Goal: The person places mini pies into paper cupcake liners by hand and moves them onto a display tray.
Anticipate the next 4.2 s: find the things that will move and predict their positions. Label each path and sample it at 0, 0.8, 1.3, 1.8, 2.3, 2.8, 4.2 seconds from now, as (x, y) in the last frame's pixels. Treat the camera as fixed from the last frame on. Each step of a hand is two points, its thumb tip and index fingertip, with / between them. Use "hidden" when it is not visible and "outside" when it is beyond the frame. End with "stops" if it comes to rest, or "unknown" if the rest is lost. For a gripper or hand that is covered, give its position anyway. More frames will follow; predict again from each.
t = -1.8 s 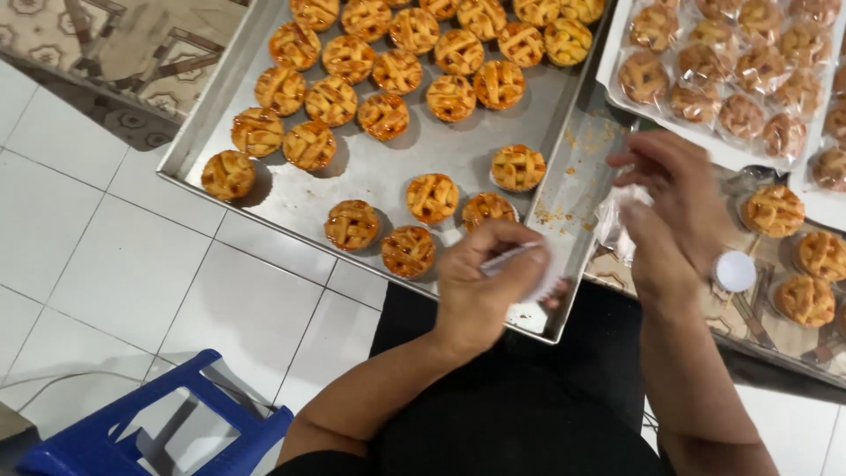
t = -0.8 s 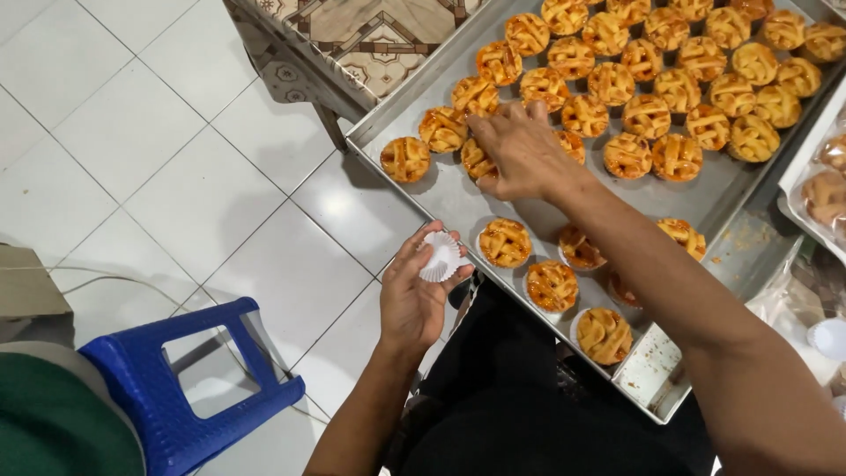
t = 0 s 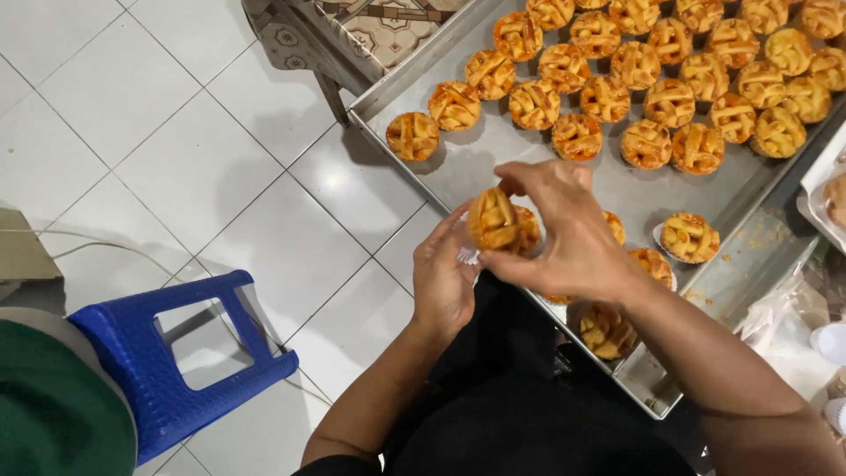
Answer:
mini lattice pie: (493, 219) (485, 239) (492, 175) (474, 190) stops
white paper cupcake liner: (469, 249) (470, 247) (482, 183) (481, 190) (480, 197) stops
stack of white paper liners: (830, 344) (830, 344) (830, 344) (830, 344) (830, 344) (830, 344) (726, 386)
left hand: (467, 221)/(472, 201) (447, 225)/(482, 205) (404, 179)/(437, 150) (390, 172)/(377, 150) (438, 182)/(424, 151) (600, 257)/(607, 235) outside
right hand: (491, 258)/(500, 172) (473, 275)/(484, 201) (479, 209)/(484, 133) (474, 216)/(456, 150) (553, 229)/(565, 172) outside outside

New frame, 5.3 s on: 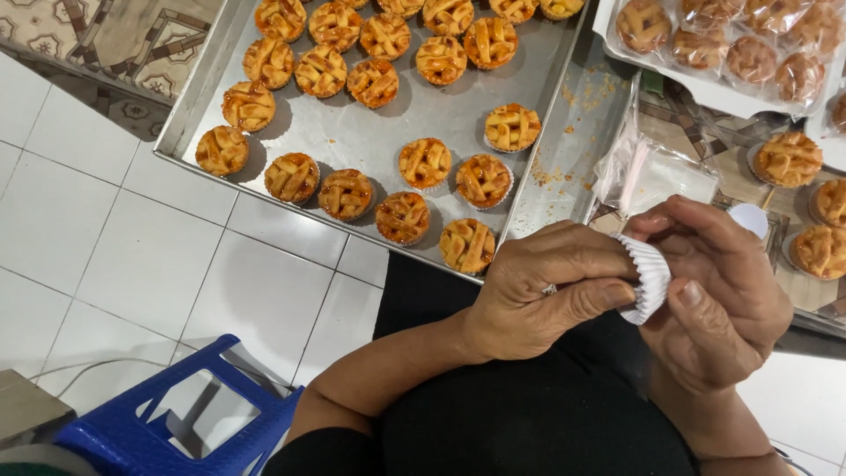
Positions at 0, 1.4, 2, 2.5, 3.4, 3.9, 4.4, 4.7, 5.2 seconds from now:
mini lattice pie: (222, 151) (222, 151) (222, 151) (222, 151) (227, 161) (204, 200) (286, 233) (297, 234) (300, 230)
white paper cupcake liner: (637, 278) (588, 254) (526, 415) (450, 419) (228, 284) (232, 256) (252, 261) (266, 259) (273, 253)
stack of white paper liners: (648, 278) (650, 223) hidden hidden hidden hidden hidden hidden hidden
left hand: (628, 299)/(640, 275) (571, 265)/(566, 261) (522, 404)/(527, 415) (489, 406)/(497, 396) (252, 268)/(260, 246) (245, 245)/(255, 220) (272, 234)/(289, 206) (280, 233)/(302, 204) (290, 237)/(309, 207)
right hand: (684, 294)/(687, 207) (678, 237)/(689, 174) (729, 148)/(742, 131) (363, 153)/(345, 110) (249, 171)/(199, 148) (228, 226)/(175, 158) (295, 264)/(251, 202) (305, 263)/(254, 200) (308, 261)/(270, 195)

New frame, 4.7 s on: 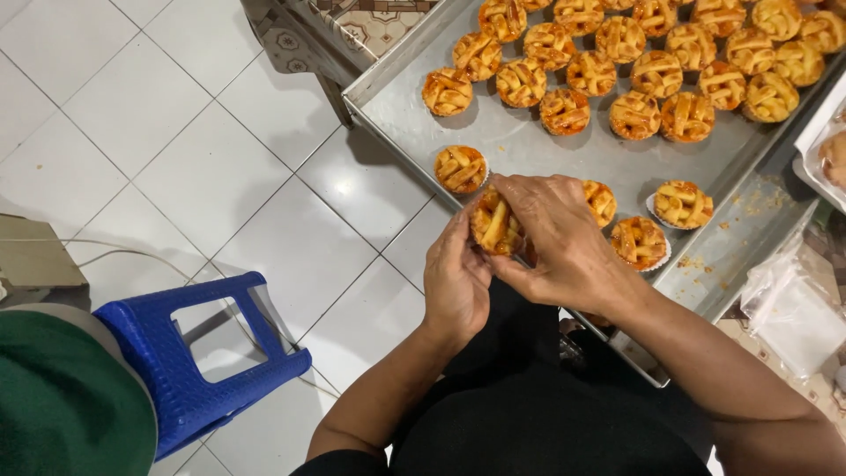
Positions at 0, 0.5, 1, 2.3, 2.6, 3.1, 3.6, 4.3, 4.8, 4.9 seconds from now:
mini lattice pie: (496, 222) (502, 220) (482, 213) (396, 104) (404, 102) hidden hidden (410, 89) stops
white paper cupcake liner: (482, 238) (489, 235) hidden (395, 114) (404, 113) hidden hidden (412, 100) stops
left hand: (460, 213)/(481, 192) (465, 219)/(484, 197) (476, 197)/(480, 189) (415, 94)/(406, 83) (423, 84)/(402, 93) (407, 118)/(406, 86) (445, 113)/(427, 48) (636, 162)/(635, 115) (818, 293)/(832, 248) (838, 323)/outside
right hand: (488, 251)/(489, 179) (492, 250)/(503, 180) (482, 266)/(493, 183) (598, 262)/(610, 217) (601, 262)/(612, 218) (602, 259)/(613, 216) (619, 259)/(632, 215) outside (824, 378)/outside outside

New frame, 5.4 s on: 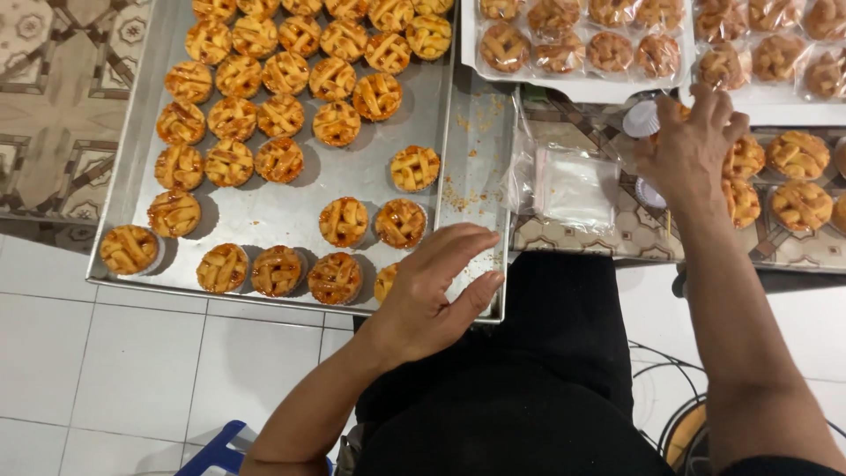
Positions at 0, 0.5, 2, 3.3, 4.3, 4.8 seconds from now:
mini lattice pie: (173, 213) (173, 213) (173, 213) (173, 213) (172, 221) (162, 236)
white paper cupcake liner: hidden hidden (483, 261) (456, 385) (195, 414) (181, 376)
stack of white paper liners: (642, 119) (633, 113) (493, 267) (582, 124) hidden hidden
left hand: (497, 278)/(499, 239) (483, 260)/(488, 234) (499, 261)/(500, 256) (452, 365)/(440, 379) (204, 408)/(184, 403) (157, 368)/(178, 344)
right hand: (638, 142)/(660, 107) (624, 125)/(640, 93) (520, 303)/(508, 226) (562, 131)/(602, 110) (200, 239)/(126, 207) (175, 250)/(146, 223)

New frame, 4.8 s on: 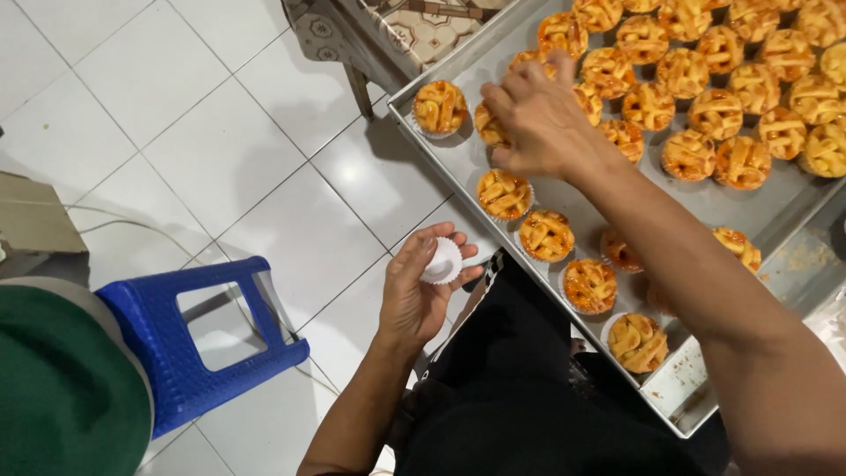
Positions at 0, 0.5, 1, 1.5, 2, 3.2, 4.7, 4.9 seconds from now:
mini lattice pie: (494, 124) (515, 260) (548, 273) (555, 276) (558, 275) (568, 285) (540, 295) (536, 297)
white paper cupcake liner: (440, 260) (482, 263) (518, 271) (526, 270) (530, 272) (543, 278) (521, 291) (518, 292)
left hand: (435, 240)/(452, 231) (458, 225)/(499, 218) (493, 234)/(532, 226) (485, 230)/(537, 230) (490, 230)/(547, 225) (510, 248)/(560, 237) (501, 238)/(546, 239) (499, 237)/(542, 243)
right hand: (497, 146)/(493, 103) (509, 288)/(496, 218) (525, 299)/(537, 226) (520, 300)/(537, 231) (528, 306)/(553, 230) (545, 313)/(556, 241) (519, 326)/(529, 248) (521, 323)/(525, 256)

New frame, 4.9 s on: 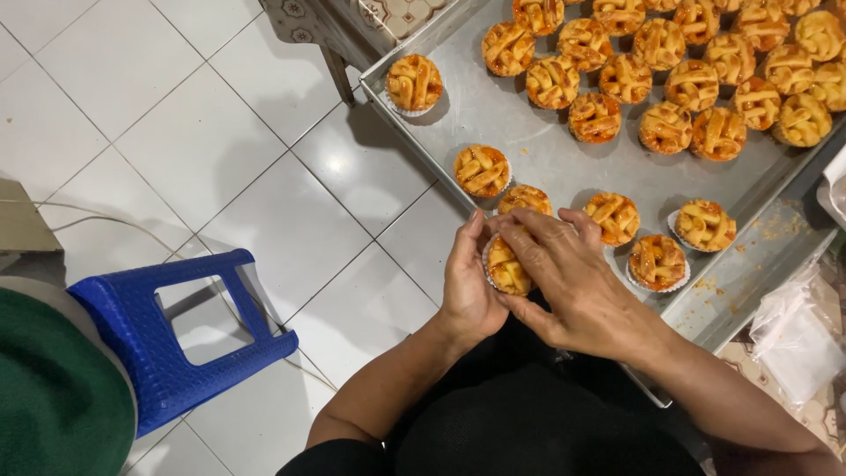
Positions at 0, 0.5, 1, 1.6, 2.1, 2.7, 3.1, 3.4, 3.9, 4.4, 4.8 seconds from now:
mini lattice pie: (481, 171) (481, 171) (481, 171) (481, 171) (497, 171) hidden hidden hidden (458, 129) stops
mini lattice pie: (510, 264) (519, 262) (561, 163) (571, 159) (564, 168) (561, 169) (566, 156) (522, 146) (496, 164) (501, 174) (501, 174)
white paper cupcake liner: (485, 175) (485, 175) (485, 175) (485, 175) hidden hidden hidden hidden (461, 135) stops
white paper cupcake liner: (497, 266) (505, 266) (534, 213) (560, 165) (552, 171) (549, 172) (553, 161) (509, 152) (485, 171) (495, 181) (495, 181)
left hand: (477, 211)/(520, 215) (471, 211)/(526, 205) (411, 221)/(461, 215) (444, 224)/(450, 203) (494, 194)/(515, 129) (482, 192)/(507, 160) (460, 166)/(474, 144) (462, 162)/(469, 124) (463, 176)/(472, 111) (467, 208)/(458, 164) (500, 225)/(494, 184)
right hand: (500, 297)/(502, 228) (499, 292)/(503, 224) (540, 184)/(564, 133) (550, 184)/(573, 123) (555, 203)/(556, 139) (556, 200)/(556, 137) (555, 188)/(566, 128) (513, 175)/(520, 113) (498, 195)/(491, 135) (560, 181)/(551, 136) (599, 201)/(591, 164)

